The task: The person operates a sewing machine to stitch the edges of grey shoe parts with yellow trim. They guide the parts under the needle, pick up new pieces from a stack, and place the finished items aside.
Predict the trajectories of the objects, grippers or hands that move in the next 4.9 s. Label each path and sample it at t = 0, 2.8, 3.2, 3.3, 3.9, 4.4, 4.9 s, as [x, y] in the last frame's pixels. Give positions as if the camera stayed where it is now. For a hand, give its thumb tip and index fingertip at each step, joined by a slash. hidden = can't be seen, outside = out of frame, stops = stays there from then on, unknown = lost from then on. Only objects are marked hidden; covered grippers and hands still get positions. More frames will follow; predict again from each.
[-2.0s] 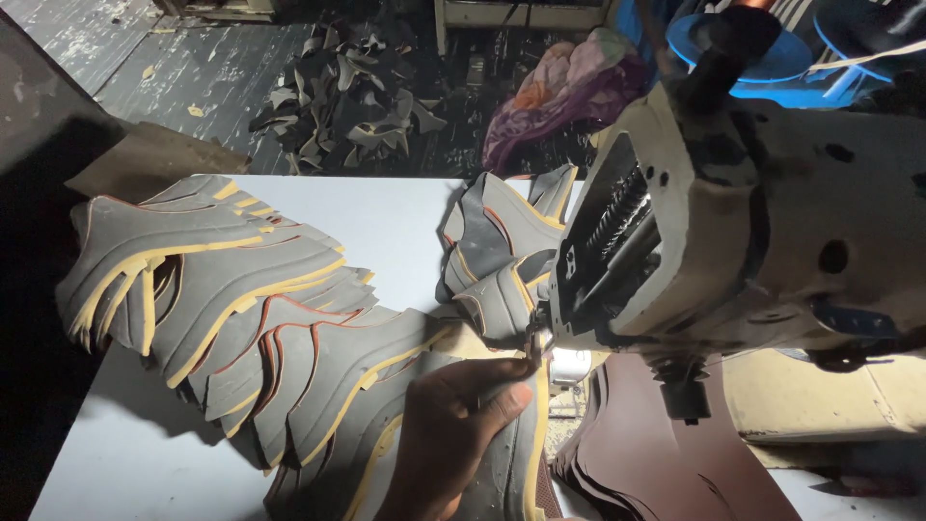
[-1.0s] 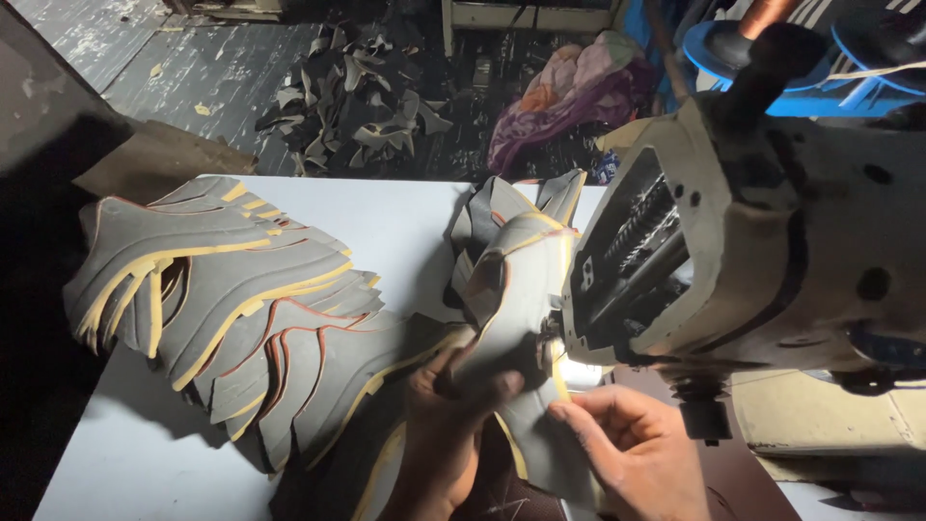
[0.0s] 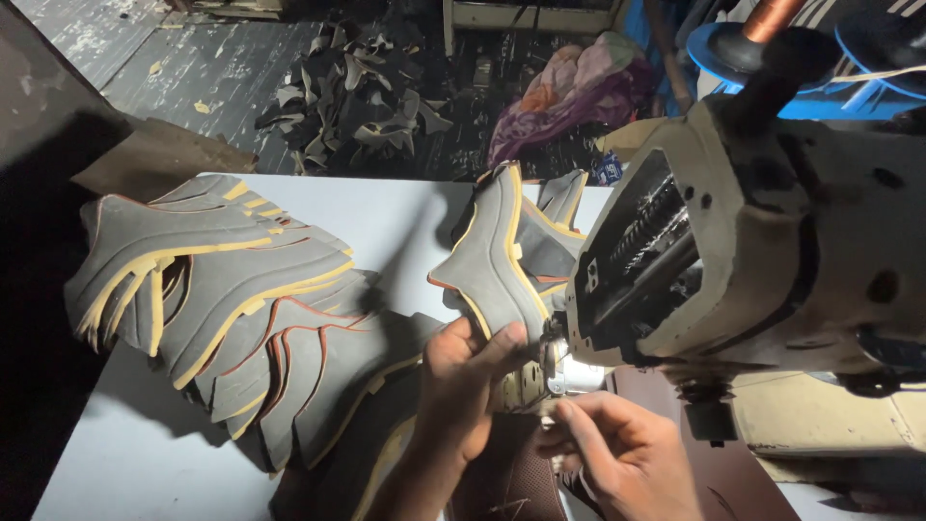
grey shoe part with yellow trim: [489, 268] [507, 253] stops
grey shoe part with yellow trim: [359, 460] [522, 465] [529, 434] [529, 418] [524, 339] [511, 309] [496, 306]
grey shoe part with yellow trim: hidden [369, 449] [369, 449] [369, 449] [369, 449] [369, 449] [392, 424]
left hand: [512, 329]/[521, 310] [530, 396]/[532, 373] [509, 422]/[505, 406] [512, 443]/[502, 427] [518, 413]/[521, 402] [522, 355]/[527, 340] [402, 437]/[384, 397]

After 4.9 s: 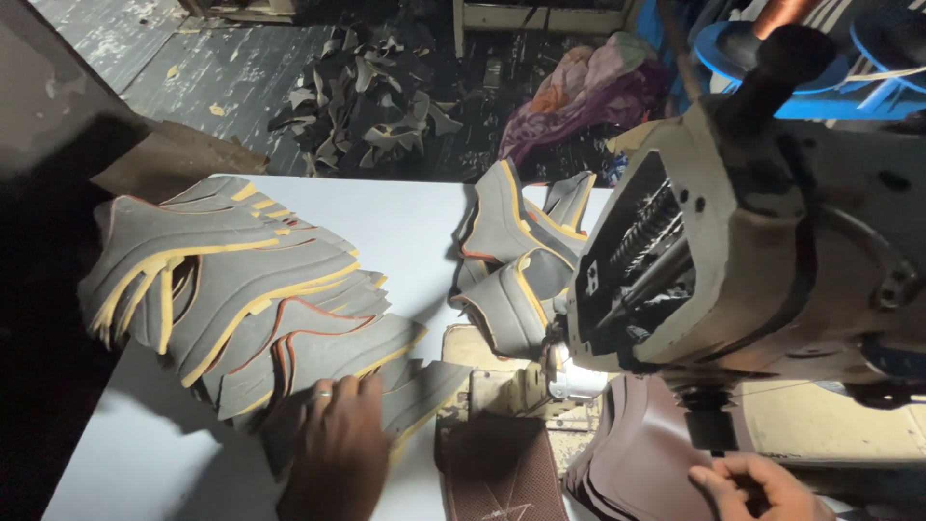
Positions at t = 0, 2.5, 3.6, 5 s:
grey shoe part with yellow trim: [398, 412] [515, 445] [507, 296] [491, 247]
grey shoe part with yellow trim: hidden [358, 443] [358, 443] [516, 460]
left hand: [410, 427]/[392, 387] [519, 390]/[513, 347] [529, 392]/[530, 370] [490, 459]/[505, 447]

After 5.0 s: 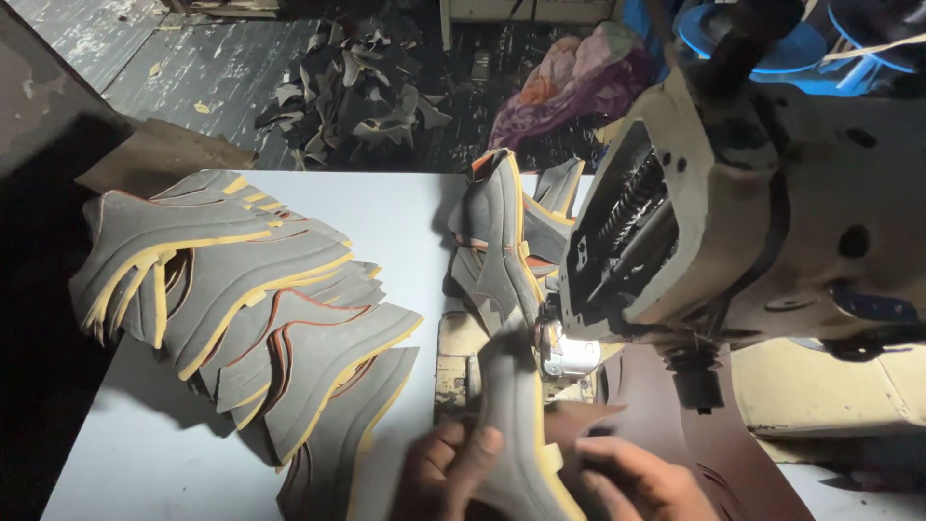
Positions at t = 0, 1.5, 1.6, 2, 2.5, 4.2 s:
grey shoe part with yellow trim: [515, 441] [514, 436] [517, 429] [517, 368] [510, 321] [489, 310]
grey shoe part with yellow trim: [342, 446] [342, 446] [342, 446] [342, 446] [342, 446] [392, 440]
brown lining piece: [658, 427] [658, 427] [658, 427] [658, 427] [658, 427] [576, 471]
left hand: [491, 440]/[504, 429] [518, 354]/[518, 319] [520, 383]/[524, 339] [515, 418]/[516, 382] [512, 406]/[517, 383] [404, 430]/[378, 411]

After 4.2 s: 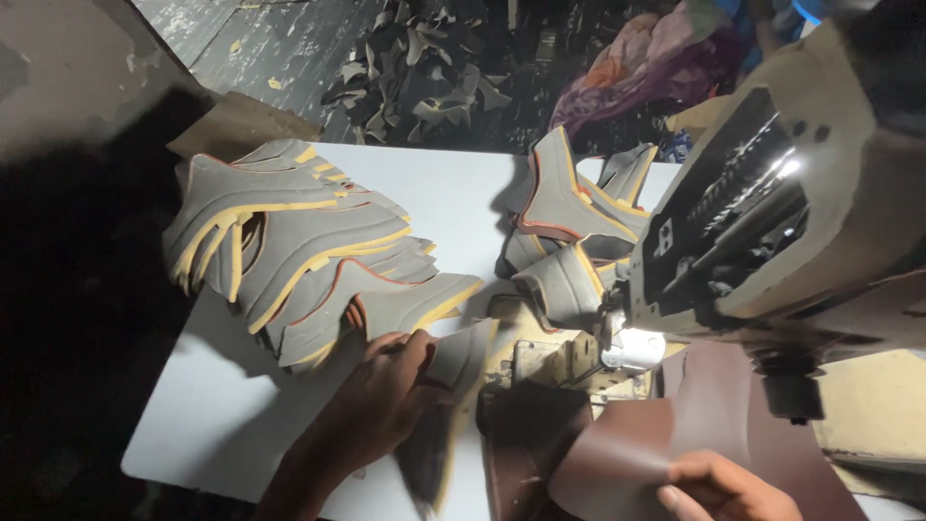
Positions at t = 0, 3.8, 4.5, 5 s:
grey shoe part with yellow trim: [446, 398] [572, 404] [583, 291] [578, 249]
left hand: [457, 390]/[432, 370] [577, 370]/[580, 322] [570, 333]/[577, 300] [589, 355]/[594, 336]

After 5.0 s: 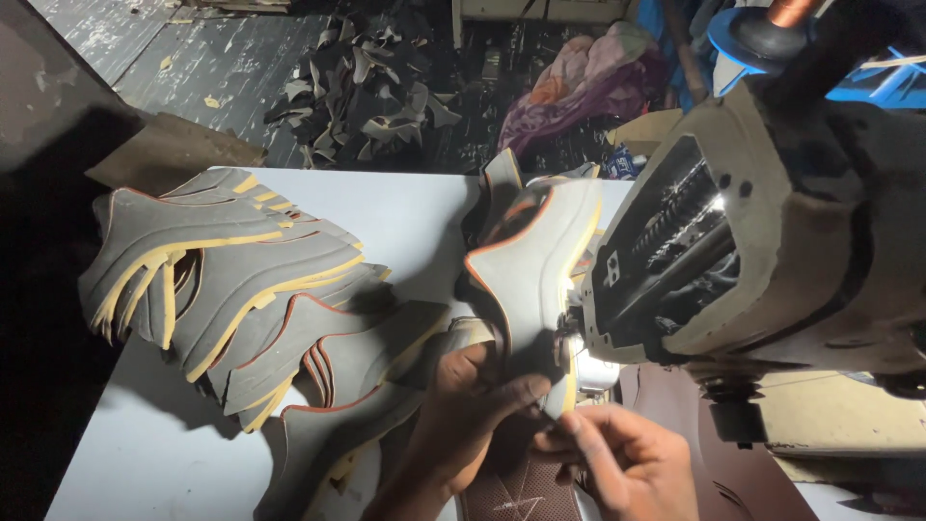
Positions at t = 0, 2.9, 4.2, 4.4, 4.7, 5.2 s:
grey shoe part with yellow trim: [527, 278] [493, 221] stops
grey shoe part with yellow trim: [324, 439] [530, 457] [523, 312] [517, 301] stops
grey shoe part with yellow trim: [365, 356] [365, 356] [365, 356] [365, 356] [365, 356] [427, 433]
left hand: [543, 383]/[547, 363] [536, 368]/[526, 322] [535, 362]/[536, 336] [535, 339]/[532, 310] [492, 361]/[486, 349] [429, 437]/[405, 387]
right hand: [573, 422]/[559, 417] [572, 507]/[572, 485] [568, 421]/[558, 415] [570, 402]/[553, 406] [626, 450]/[634, 440] [713, 468]/[732, 455]

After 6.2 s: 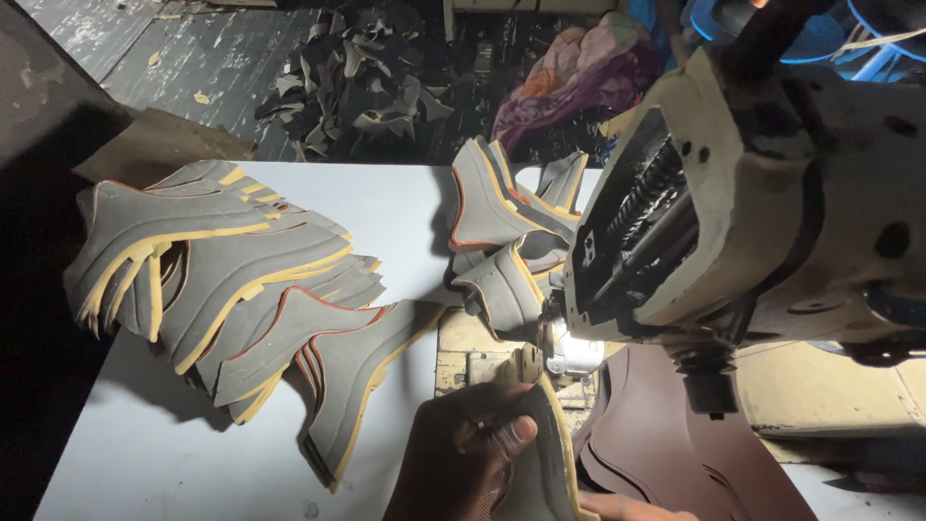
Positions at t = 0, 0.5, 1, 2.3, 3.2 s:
grey shoe part with yellow trim: [538, 470] [518, 462] [516, 434] [510, 277] [524, 247]
grey shoe part with yellow trim: [352, 369] [352, 369] [352, 369] [352, 369] [381, 359]
left hand: [532, 427]/[526, 398] [533, 408]/[533, 374] [524, 375]/[525, 328] [527, 366]/[531, 342] [385, 388]/[359, 337]

